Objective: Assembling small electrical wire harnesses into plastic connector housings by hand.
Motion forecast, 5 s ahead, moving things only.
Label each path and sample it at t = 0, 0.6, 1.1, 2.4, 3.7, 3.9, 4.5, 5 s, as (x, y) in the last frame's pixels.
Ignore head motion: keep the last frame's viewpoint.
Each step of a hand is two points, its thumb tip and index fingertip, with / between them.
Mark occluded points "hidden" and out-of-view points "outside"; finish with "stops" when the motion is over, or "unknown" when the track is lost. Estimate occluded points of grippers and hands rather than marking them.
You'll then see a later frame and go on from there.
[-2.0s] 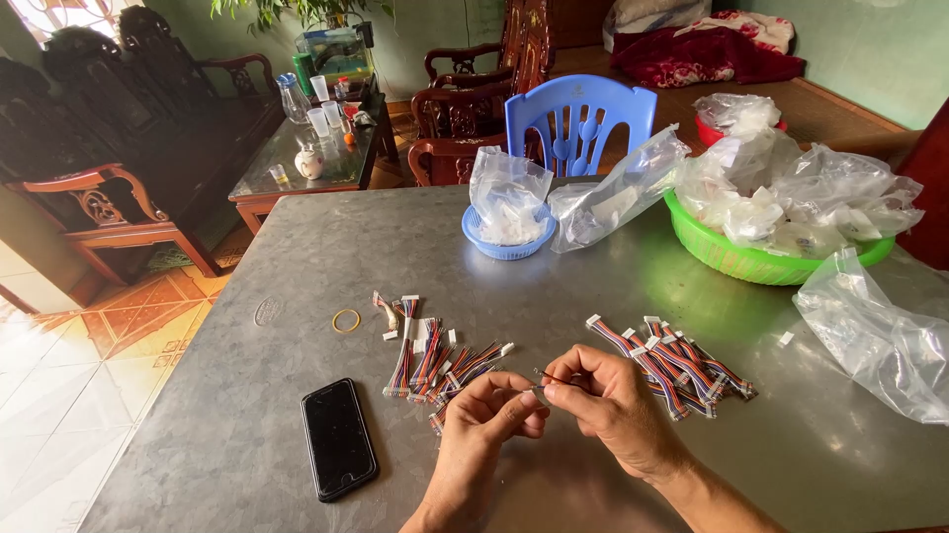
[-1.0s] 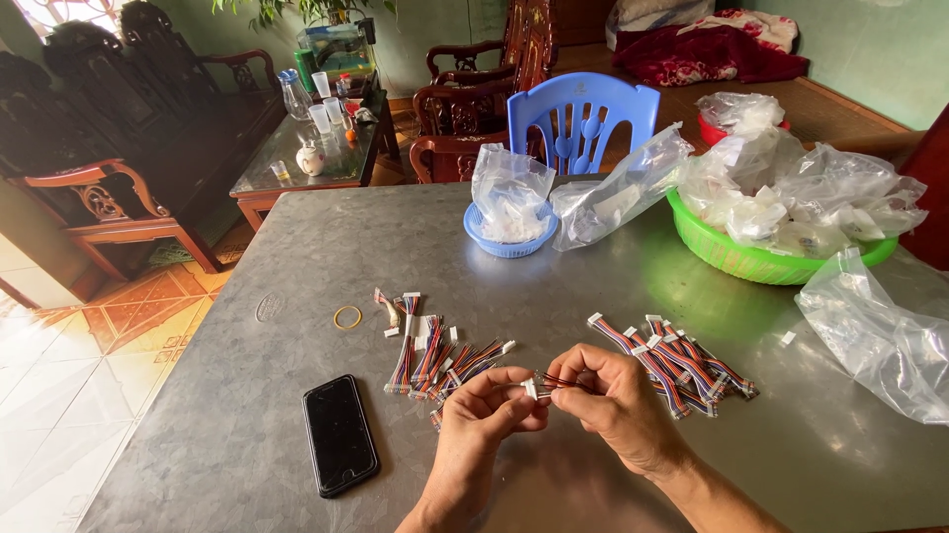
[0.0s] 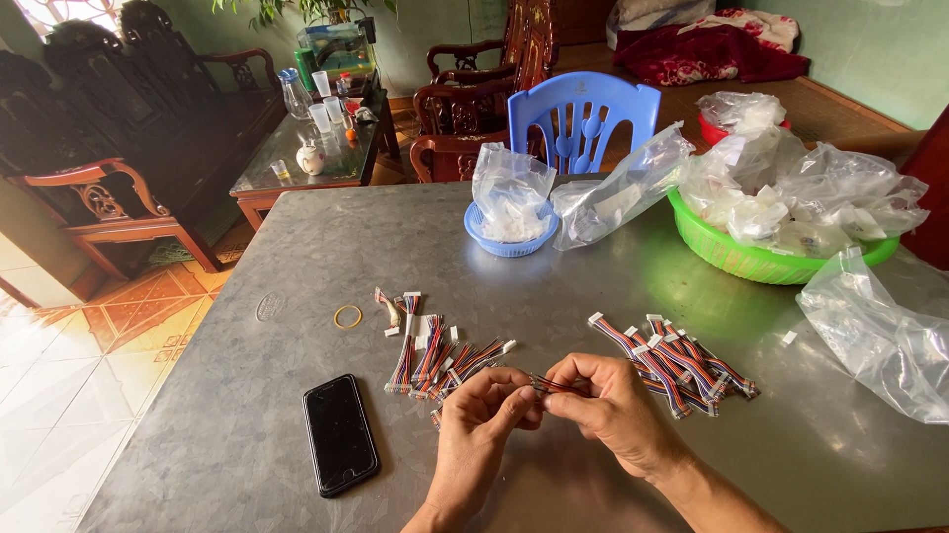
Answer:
right hand: (547, 400)/(556, 407) (557, 390)/(566, 399) (554, 395)/(573, 404) (545, 394)/(552, 401) (546, 390)/(558, 402) (546, 394)/(559, 401) (544, 395)/(557, 398) (556, 391)/(574, 401)

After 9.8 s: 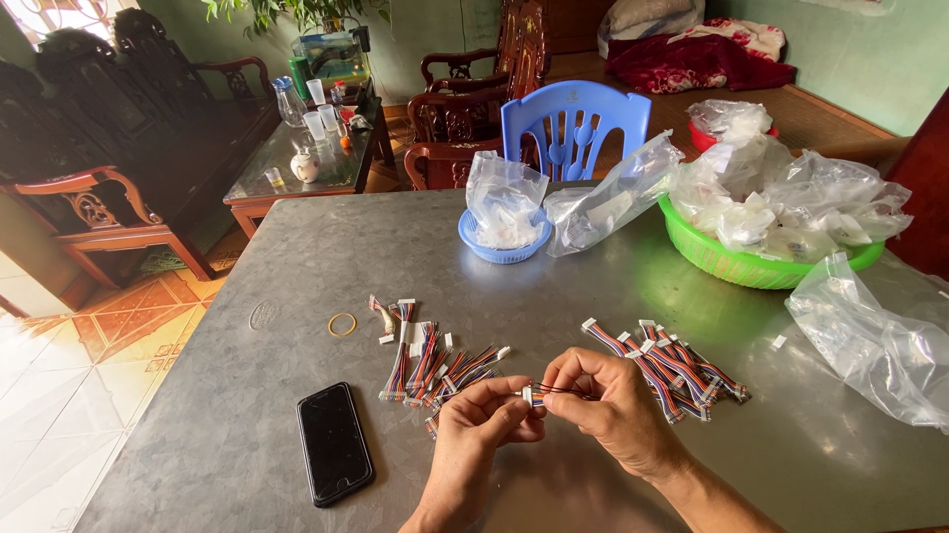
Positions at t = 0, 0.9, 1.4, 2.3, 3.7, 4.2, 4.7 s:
right hand: (547, 400)/(564, 408) (543, 407)/(549, 399) (539, 401)/(550, 407) (545, 398)/(562, 410) (542, 403)/(556, 408) (544, 398)/(553, 406) (542, 403)/(544, 396)

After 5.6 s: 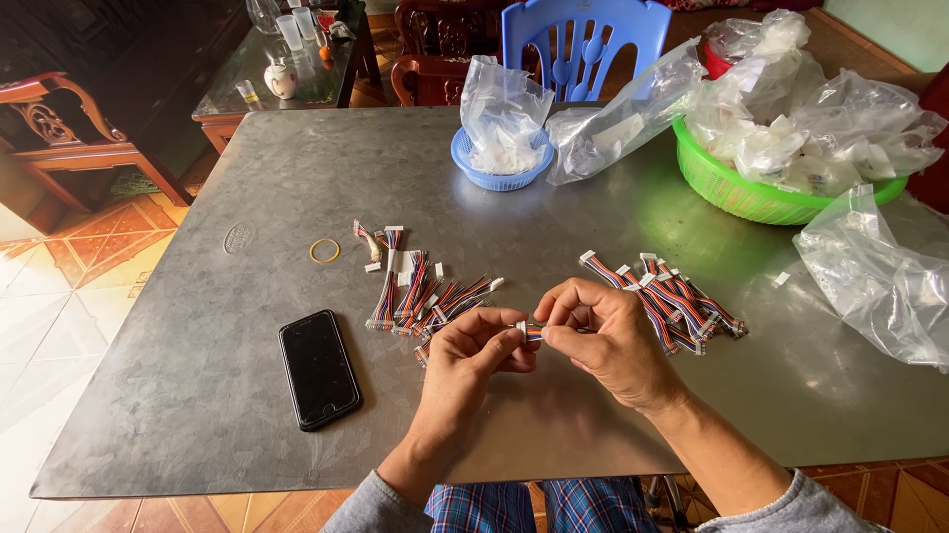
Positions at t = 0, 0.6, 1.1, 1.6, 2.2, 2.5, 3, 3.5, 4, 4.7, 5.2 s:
multicolored wire harness with white connectors: (541, 332) (543, 333) (533, 330) (601, 300) (609, 302) (609, 302) hidden hidden hidden hidden hidden
multicolored wire harness with loose ends: hidden hidden hidden hidden (418, 352) (431, 348) (546, 321) (542, 321) (548, 334) (549, 332) (544, 319)
left hand: (519, 329)/(525, 325) (520, 333)/(529, 326) (503, 334)/(508, 327) (419, 315)/(420, 306) (431, 354)/(431, 347) (455, 331)/(442, 330) (522, 346)/(527, 347) (540, 346)/(544, 360) (549, 360)/(544, 375) (551, 359)/(540, 367) (528, 338)/(539, 348)
right hand: (545, 332)/(557, 341) (537, 333)/(549, 338) (524, 331)/(537, 345) (600, 280)/(610, 293) (530, 354)/(532, 342) (510, 373)/(506, 335) (538, 317)/(556, 331) (532, 339)/(532, 341) (537, 320)/(545, 324) (549, 299)/(559, 304) (532, 328)/(544, 340)

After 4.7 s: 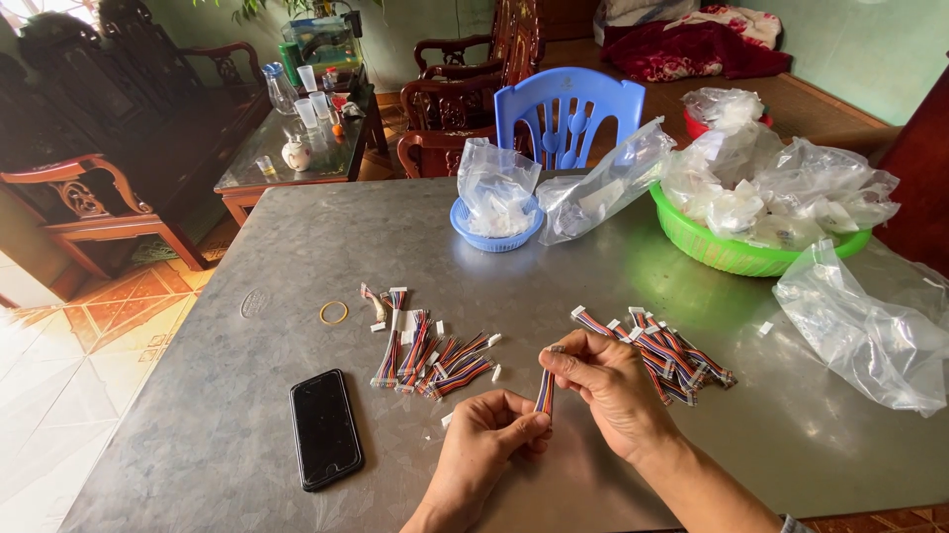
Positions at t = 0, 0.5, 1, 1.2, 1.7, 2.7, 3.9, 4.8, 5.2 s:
multicolored wire harness with loose ends: (546, 388) (540, 376) (534, 374) (542, 380) (583, 361) (565, 369) (553, 376) stops
small white plastic connector housing: (497, 372) (497, 372) (497, 372) (497, 372) (499, 375) (503, 382) (510, 377) (512, 385) (519, 388)
left hand: (548, 415)/(539, 423) (526, 394)/(537, 404) (522, 393)/(534, 405) (531, 398)/(541, 412) (519, 412)/(494, 363) (509, 386)/(510, 374) (508, 385)/(510, 366) (517, 397)/(513, 380) (516, 386)/(515, 387)
right hand: (545, 357)/(554, 361) (529, 385)/(541, 396) (531, 387)/(552, 399) (533, 383)/(534, 376) (559, 352)/(554, 351) (545, 383)/(555, 384) (531, 388)/(529, 389) (526, 395)/(534, 396) (527, 392)/(537, 391)

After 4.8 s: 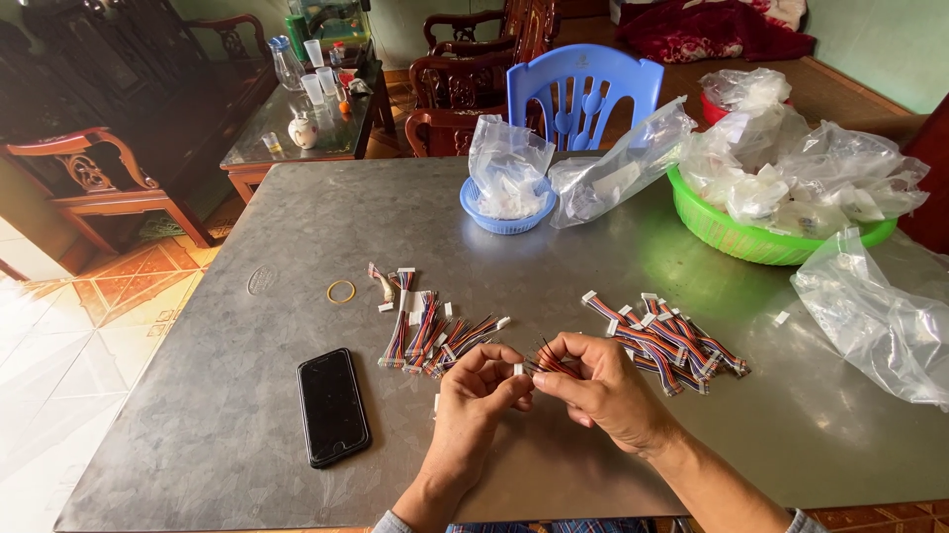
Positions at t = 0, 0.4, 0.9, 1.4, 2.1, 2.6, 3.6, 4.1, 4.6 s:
right hand: (534, 378)/(543, 380) (535, 375)/(545, 375) (545, 374)/(545, 371) (540, 372)/(543, 374) (539, 373)/(547, 375) (552, 373)/(548, 372) (542, 377)/(549, 376) (540, 375)/(548, 374) (552, 371)/(551, 373)

